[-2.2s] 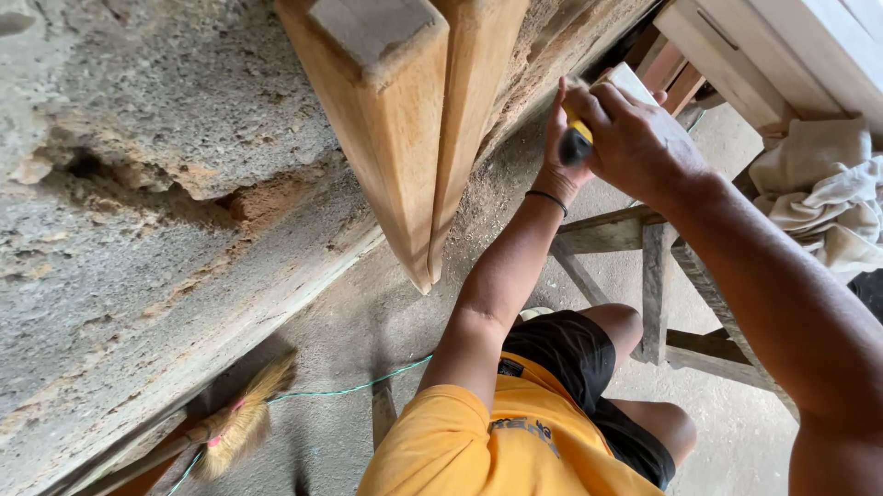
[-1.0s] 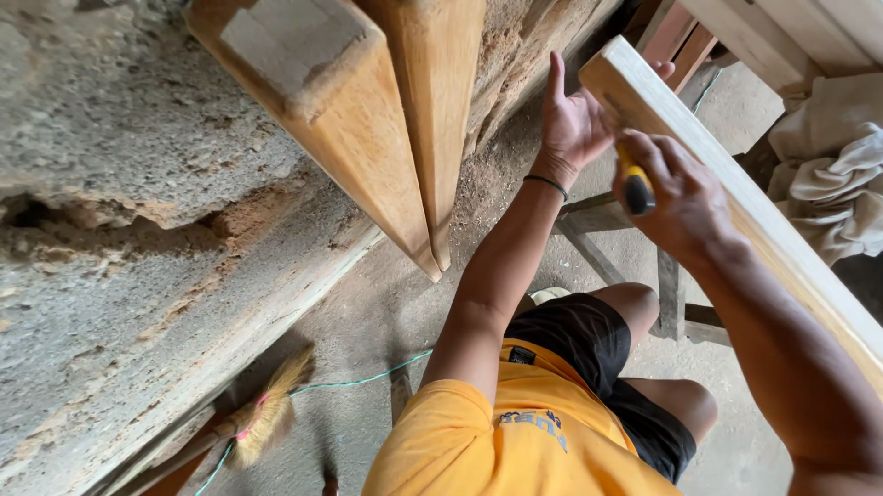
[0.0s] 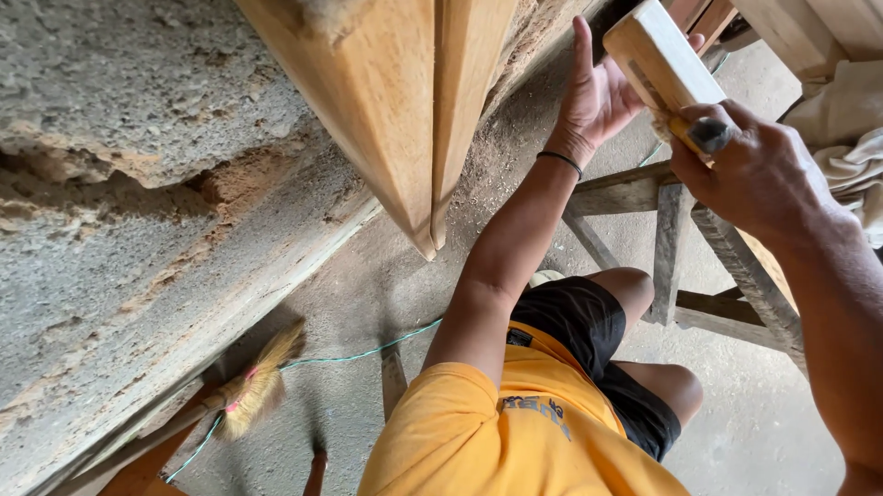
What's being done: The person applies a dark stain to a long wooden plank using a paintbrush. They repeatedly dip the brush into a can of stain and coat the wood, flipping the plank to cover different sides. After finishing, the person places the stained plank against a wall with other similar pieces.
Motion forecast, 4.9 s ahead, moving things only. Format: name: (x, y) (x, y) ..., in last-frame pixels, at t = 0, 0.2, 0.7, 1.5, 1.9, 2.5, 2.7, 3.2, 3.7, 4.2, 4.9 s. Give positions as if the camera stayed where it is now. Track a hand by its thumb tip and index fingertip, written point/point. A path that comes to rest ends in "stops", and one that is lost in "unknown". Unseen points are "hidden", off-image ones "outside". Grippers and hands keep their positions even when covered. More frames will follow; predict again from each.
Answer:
yellow and black paintbrush: (690, 130) (671, 90) (649, 84) (806, 20) outside outside outside outside outside outside outside
long wooden plank: (766, 255) (748, 231) (743, 226) (760, 212) (730, 181) (713, 173) (703, 168) (762, 267) (818, 332) outside outside
left hand: (575, 25)/(661, 20) (572, 24)/(661, 23) (564, 24)/(656, 22) (568, 25)/(647, 24) (621, 36)/(651, 24) (610, 35)/(640, 28) (604, 31)/(638, 23) (577, 47)/(601, 29) (665, 20)/outside outside outside
right hand: (677, 135)/(680, 117) (655, 109)/(660, 82) (634, 91)/(638, 61) (744, 29)/(755, 14) (651, 16)/(666, 19) outside outside/(731, 7) outside outside outside outside

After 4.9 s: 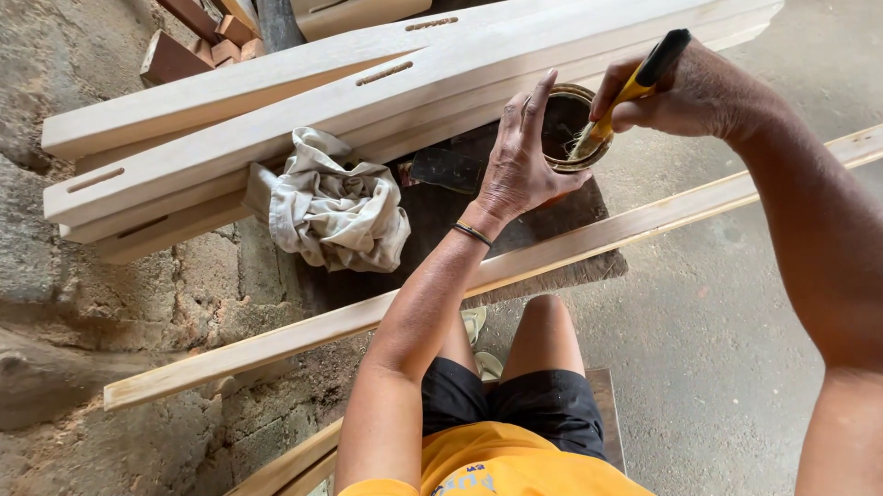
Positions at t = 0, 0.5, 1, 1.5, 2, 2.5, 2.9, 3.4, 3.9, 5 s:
yellow and black paintbrush: (628, 94) (641, 66) (648, 69) (858, 192) outside (733, 248) outside outside outside (610, 312)
long wooden plank: (552, 254) (552, 254) (552, 254) (552, 254) (518, 266) (518, 264) (527, 261) (526, 259) (532, 258) (477, 277)
left hand: (587, 170)/(547, 77) (582, 170)/(541, 78) (576, 159)/(520, 79) (543, 183)/(500, 103) (418, 260)/(390, 221) (420, 257)/(392, 218) (418, 257)/(392, 218) (418, 255)/(393, 214) (421, 254)/(394, 214) (354, 264)/(322, 226)
right hand: (616, 122)/(599, 120) (633, 96)/(616, 91) (648, 38)/(658, 47) (810, 184)/(836, 176) (837, 164)/(864, 163) (699, 241)/(713, 220) outside outside (865, 194)/outside (575, 294)/(567, 285)

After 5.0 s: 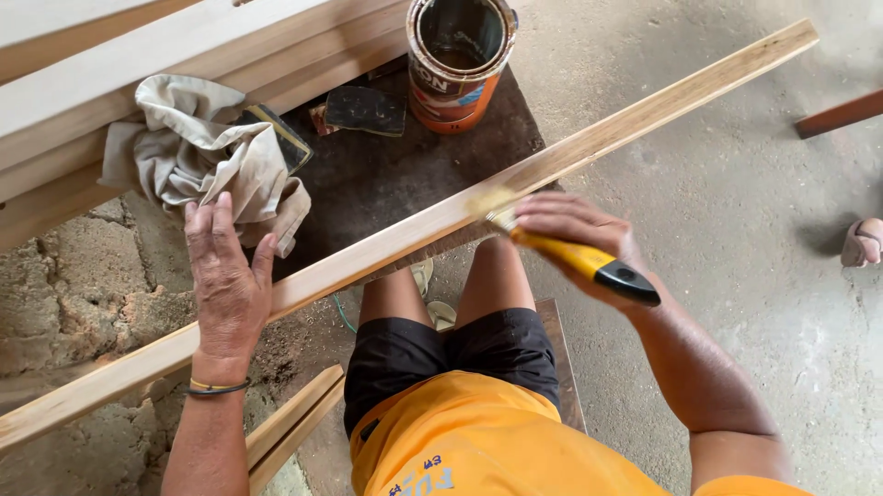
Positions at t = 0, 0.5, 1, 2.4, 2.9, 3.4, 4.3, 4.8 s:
yellow and black paintbrush: (566, 251) (624, 188) (431, 303) (486, 270) (334, 316) (437, 263) (356, 225) (147, 324)
long wooden plank: (421, 230) (410, 232) (381, 247) (389, 238) (360, 254) (332, 261) (307, 277) (340, 262)
left hand: (276, 235)/(226, 195) (258, 241)/(206, 203) (251, 246)/(201, 207) (235, 247)/(190, 209) (82, 301)/outside outside outside outside
right hand: (528, 237)/(520, 228) (589, 182)/(594, 168) (414, 298)/(397, 281) (469, 263)/(461, 241) (310, 324)/(295, 304) (410, 259)/(407, 246) (345, 245)/(337, 228) (148, 344)/(131, 341)

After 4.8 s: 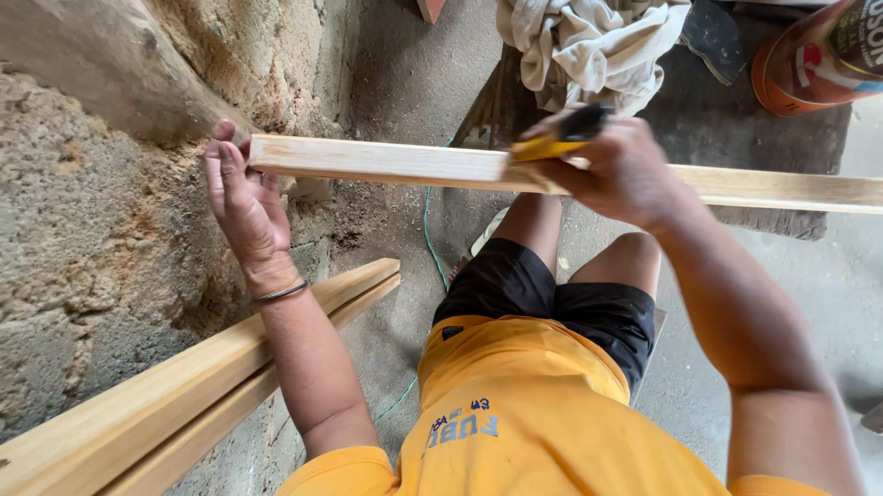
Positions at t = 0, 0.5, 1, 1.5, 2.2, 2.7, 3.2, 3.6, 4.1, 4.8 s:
yellow and black paintbrush: (552, 143) (662, 149) (535, 146) (684, 230) (515, 283) (460, 150) (194, 106) (182, 137) (327, 135) (257, 113)
long wooden plank: (676, 185) (640, 183) (662, 189) (619, 191) (581, 197) (536, 198) (467, 182) (471, 183) (510, 195) (477, 186)
left hand: (222, 147)/(229, 128) (237, 147)/(249, 127) (215, 156)/(249, 133) (213, 164)/(248, 134) (216, 170)/(244, 133) (255, 166)/(254, 133) (258, 175)/(263, 145) (264, 171)/(266, 151) (258, 171)/(253, 145) (256, 171)/(259, 139)
right hand: (530, 162)/(523, 150) (600, 181)/(600, 152) (496, 174)/(493, 152) (643, 243)/(643, 215) (504, 284)/(480, 255) (435, 186)/(420, 170) (185, 146)/(159, 132) (195, 179)/(180, 170) (328, 170)/(334, 164) (240, 153)/(221, 146)

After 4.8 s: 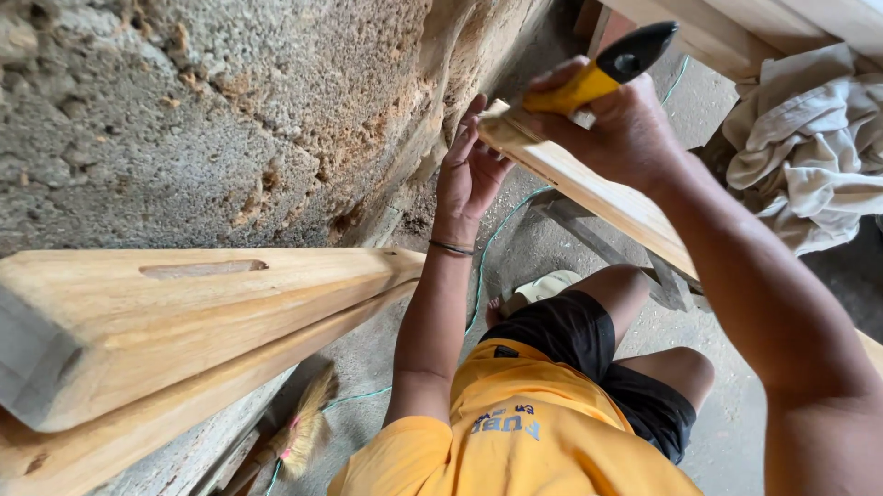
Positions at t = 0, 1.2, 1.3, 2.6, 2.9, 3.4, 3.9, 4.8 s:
yellow and black paintbrush: (579, 85) (596, 74) (595, 70) (575, 67) (585, 86) (852, 307) (697, 320) (680, 350)
long wooden plank: (662, 237) (693, 246) (677, 239) (662, 232) (653, 232) (746, 286) (775, 300) (782, 307)
left hand: (475, 128)/(485, 103) (477, 131)/(489, 100) (476, 130)/(489, 100) (475, 129)/(489, 101) (469, 131)/(480, 105) (465, 129)/(473, 102) (465, 124)/(474, 92) (479, 128)/(505, 111)
right hand: (535, 110)/(525, 96) (571, 111)/(569, 98) (565, 104)/(562, 85) (549, 97)/(558, 86) (557, 113)/(548, 103) (804, 311)/(807, 284) (713, 304)/(686, 274) (674, 326)/(692, 311)

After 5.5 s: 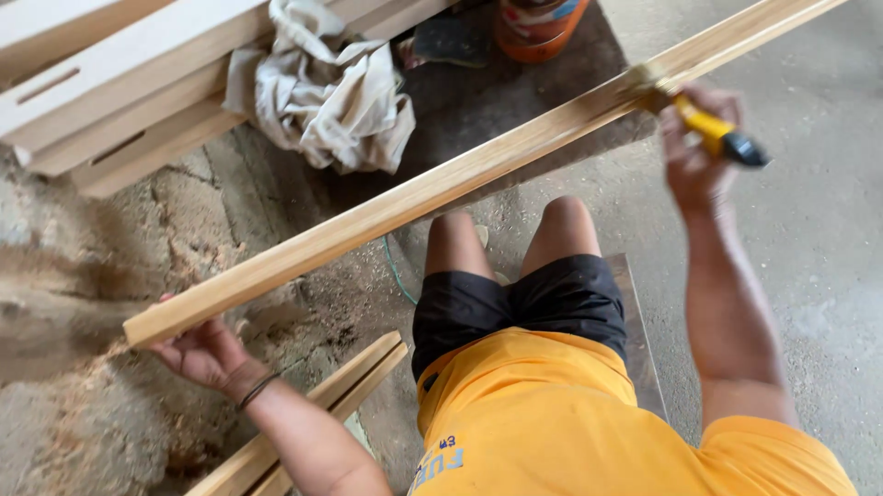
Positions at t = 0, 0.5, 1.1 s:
yellow and black paintbrush: (697, 120) (739, 27) (300, 255)
long wooden plank: (517, 149) (504, 159) (436, 197)
right hand: (674, 109)/(684, 92) (738, 38)/(724, 16) (294, 265)/(276, 255)

